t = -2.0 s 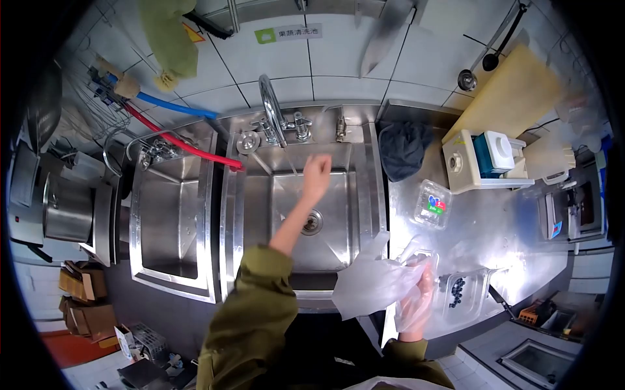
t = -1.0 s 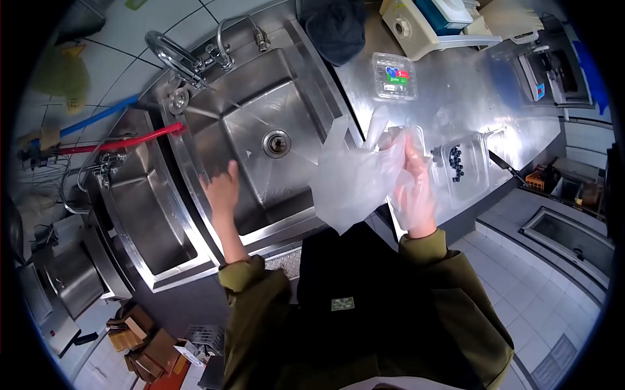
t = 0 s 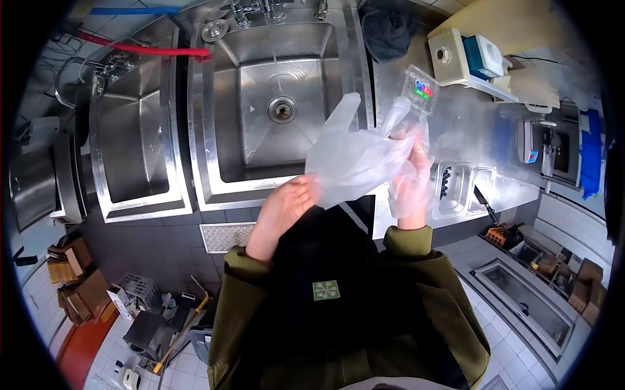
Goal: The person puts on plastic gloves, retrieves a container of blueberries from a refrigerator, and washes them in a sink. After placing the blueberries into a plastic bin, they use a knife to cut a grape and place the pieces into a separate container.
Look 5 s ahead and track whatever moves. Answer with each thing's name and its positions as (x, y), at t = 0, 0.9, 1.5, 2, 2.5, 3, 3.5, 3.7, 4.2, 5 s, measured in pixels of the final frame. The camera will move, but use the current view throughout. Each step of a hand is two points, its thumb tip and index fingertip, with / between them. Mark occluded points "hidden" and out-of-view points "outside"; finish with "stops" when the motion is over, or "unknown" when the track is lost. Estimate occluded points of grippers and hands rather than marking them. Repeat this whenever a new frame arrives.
left hand: (297, 185)/(310, 176) (308, 125)/(347, 98) (313, 83)/(348, 74) outside (292, 99)/(281, 100) (463, 198)/(457, 195) (490, 185)/(481, 164) (504, 193)/(509, 182) (472, 185)/(473, 164) (442, 182)/(440, 178)
right hand: (415, 143)/(400, 129) (341, 190)/(330, 188) (322, 190)/(317, 190) (399, 169)/(391, 166) (471, 239)/(475, 232) (488, 212)/(489, 208) (487, 236)/(481, 233) (492, 239)/(479, 235) (469, 229)/(462, 229) (494, 211)/(493, 210)

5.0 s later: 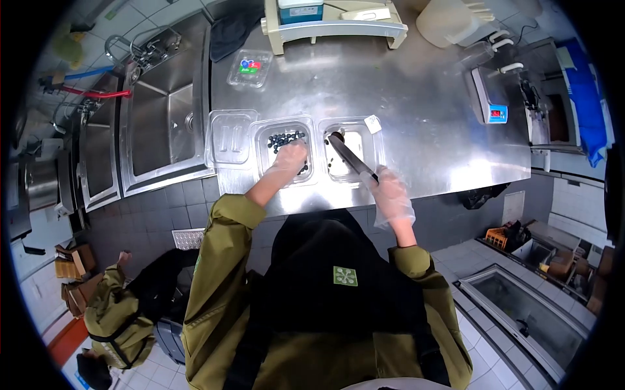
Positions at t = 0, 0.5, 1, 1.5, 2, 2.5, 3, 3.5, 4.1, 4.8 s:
black-handled kitchen knife: (356, 162) (359, 161) (393, 148) (358, 156) (347, 155) (339, 148) (346, 141) (351, 148) (347, 151) (345, 171)
blueberry: hidden hidden (343, 161) (360, 151) (357, 147) (348, 144) (346, 145) (344, 146) (351, 157) (337, 158)
left hand: (298, 153)/(298, 149) (305, 156)/(301, 147) (339, 168)/(338, 157) (353, 155)/(365, 140) (347, 142)/(360, 144) (340, 140)/(353, 135) (365, 148)/(375, 148) (341, 146)/(343, 144) (347, 160)/(344, 154) (347, 156)/(348, 153)
right hand: (368, 175)/(380, 176) (386, 177)/(387, 171) (400, 154)/(402, 147) (395, 196)/(398, 171) (383, 205)/(386, 175) (369, 195)/(376, 163) (376, 191)/(383, 159) (372, 206)/(382, 165) (377, 203)/(374, 170) (362, 196)/(364, 170)

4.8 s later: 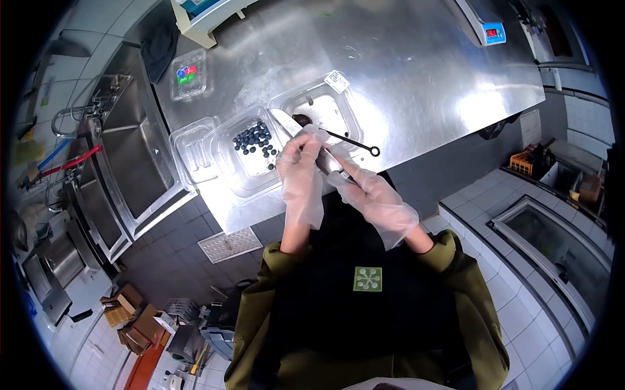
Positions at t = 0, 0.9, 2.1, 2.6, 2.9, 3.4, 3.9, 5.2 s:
black-handled kitchen knife: (320, 156) (326, 121) (394, 103) (352, 116) (330, 123) (306, 133) (313, 131) (327, 122)
blueberry: hidden hidden hidden hidden hidden (263, 137) (290, 135) (319, 135)
left hand: (314, 139)/(314, 135) (319, 145)/(314, 145) (267, 144)/(265, 142) (258, 149)/(259, 145) (257, 143)/(256, 141) (266, 145)/(262, 126) (275, 139)/(296, 114) (307, 131)/(331, 121)
right hand: (343, 189)/(338, 152) (364, 152)/(357, 147) (415, 154)/(411, 141) (378, 163)/(375, 157) (364, 170)/(360, 158) (345, 182)/(344, 168) (357, 187)/(362, 166) (357, 172)/(354, 161)

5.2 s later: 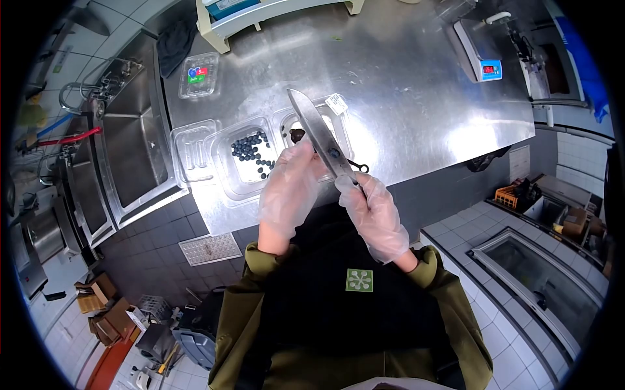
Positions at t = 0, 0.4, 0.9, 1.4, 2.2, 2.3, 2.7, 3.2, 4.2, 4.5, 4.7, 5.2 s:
black-handled kitchen knife: (324, 139) (323, 139) (320, 132) (318, 132) (317, 127) (318, 125) (315, 123) (363, 114) (294, 148) (304, 142) (307, 141) (298, 142)
blueberry: hidden hidden hidden hidden hidden hidden hidden hidden (266, 146) (287, 143) (297, 144) (303, 153)
left hand: (307, 145)/(328, 140) (303, 144)/(324, 137) (322, 151)/(334, 154) (305, 142)/(315, 131) (292, 136)/(311, 127) (293, 137)/(309, 132) (320, 146)/(316, 142) (258, 144)/(255, 146) (259, 154)/(271, 136) (277, 147)/(300, 131) (284, 147)/(307, 135) (293, 154)/(319, 151)
right hand: (346, 187)/(344, 177) (345, 191)/(352, 175) (344, 182)/(349, 167) (340, 179)/(343, 163) (337, 172)/(336, 162) (337, 170)/(336, 162) (336, 167)/(338, 156) (368, 159)/(366, 156) (325, 194)/(326, 178) (335, 194)/(338, 175) (340, 195)/(345, 177) (335, 191)/(335, 170)

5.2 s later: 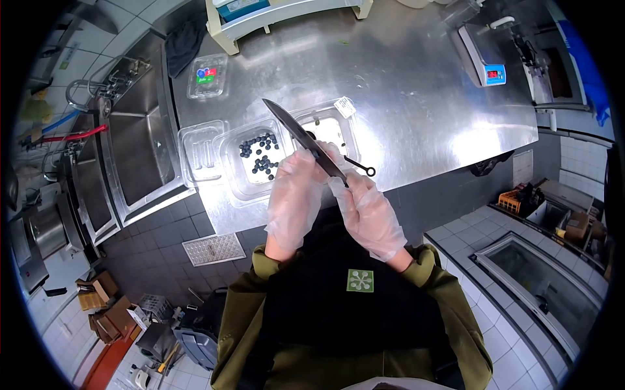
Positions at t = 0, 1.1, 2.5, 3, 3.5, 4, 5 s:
black-handled kitchen knife: (309, 143) (323, 134) (322, 138) (322, 135) (340, 129) (355, 126) (314, 149)
blueberry: (313, 154) (333, 153) (320, 151) (324, 158) hidden hidden hidden
left hand: (305, 155)/(329, 152) (314, 147)/(331, 135) (305, 144)/(332, 140) (322, 154)/(338, 144) (323, 153)/(320, 136) (268, 148)/(265, 151) (293, 160)/(310, 147)
right hand: (343, 192)/(344, 172) (350, 189)/(353, 172) (351, 190)/(354, 171) (346, 179)/(347, 163) (351, 172)/(351, 161) (361, 167)/(361, 164) (345, 203)/(351, 188)

